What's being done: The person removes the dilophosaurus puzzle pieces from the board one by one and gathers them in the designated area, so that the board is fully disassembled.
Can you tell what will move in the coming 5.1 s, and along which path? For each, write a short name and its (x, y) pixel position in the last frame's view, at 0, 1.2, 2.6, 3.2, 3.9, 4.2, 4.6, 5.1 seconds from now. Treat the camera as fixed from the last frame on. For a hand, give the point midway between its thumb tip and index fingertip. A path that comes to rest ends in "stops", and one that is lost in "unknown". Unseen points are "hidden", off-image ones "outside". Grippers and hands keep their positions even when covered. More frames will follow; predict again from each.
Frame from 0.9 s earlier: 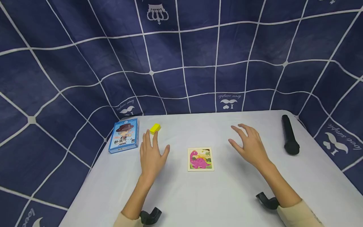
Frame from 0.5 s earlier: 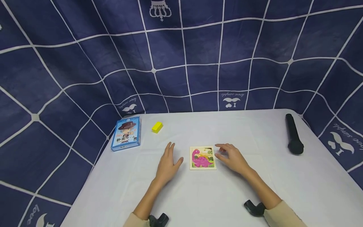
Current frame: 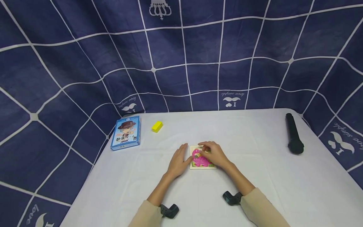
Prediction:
pink dinosaur head puzzle piece: (196, 151) (195, 152) (195, 151) (204, 148) (224, 146) stops
right hand: (197, 150) (193, 154) (193, 151) (203, 149) (224, 146) (225, 146) (225, 147) (216, 147)

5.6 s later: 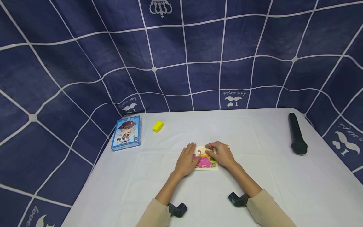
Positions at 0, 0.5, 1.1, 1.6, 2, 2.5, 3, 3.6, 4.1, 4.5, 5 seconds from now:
cream puzzle piece with pink tip: (203, 151) (202, 151) (203, 151) (202, 151) (203, 150) (212, 146) (234, 142) (239, 146) stops
right hand: (204, 151) (203, 153) (203, 152) (202, 152) (203, 152) (212, 148) (235, 143) (239, 146) (238, 146) (239, 147) (235, 145)

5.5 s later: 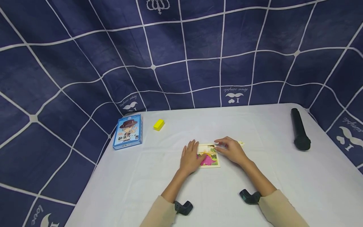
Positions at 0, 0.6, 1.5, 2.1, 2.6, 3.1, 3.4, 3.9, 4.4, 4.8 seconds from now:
green and brown foliage puzzle piece: (212, 148) (212, 149) (212, 148) (211, 148) (214, 144) (241, 140) (250, 142) stops
right hand: (214, 147) (211, 150) (211, 150) (210, 149) (215, 144) (242, 140) (252, 142) (253, 143) (254, 144) (245, 140)

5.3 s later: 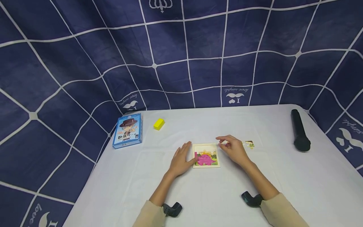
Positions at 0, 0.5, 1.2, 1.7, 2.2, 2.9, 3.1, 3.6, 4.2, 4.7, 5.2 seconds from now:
pink and green puzzle piece: (199, 155) (198, 155) (198, 155) (199, 154) (198, 154) (215, 147) (225, 150) (229, 153) (229, 153) (231, 153) (233, 154)
right hand: (217, 143) (198, 154) (198, 156) (199, 156) (199, 155) (217, 147) (227, 150) (232, 154) (232, 152) (214, 151) (205, 155)

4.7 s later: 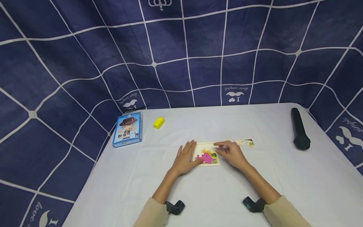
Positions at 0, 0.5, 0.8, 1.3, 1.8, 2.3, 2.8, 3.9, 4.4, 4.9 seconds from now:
pink and yellow puzzle piece: (206, 153) (206, 153) (206, 153) (206, 153) (205, 152) (205, 152) (205, 151) (241, 152) stops
right hand: (214, 149) (204, 154) (204, 155) (204, 155) (203, 154) (203, 154) (204, 151) (242, 152) (238, 151) (216, 152)

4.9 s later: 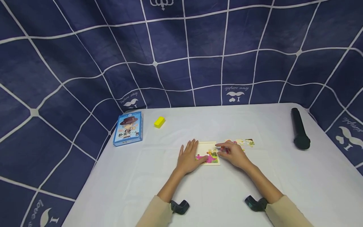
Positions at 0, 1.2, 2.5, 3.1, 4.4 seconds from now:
yellow and green puzzle piece: (213, 153) (213, 153) (235, 144) (253, 151) (253, 151)
right hand: (216, 152) (213, 153) (237, 145) (256, 152) (244, 151)

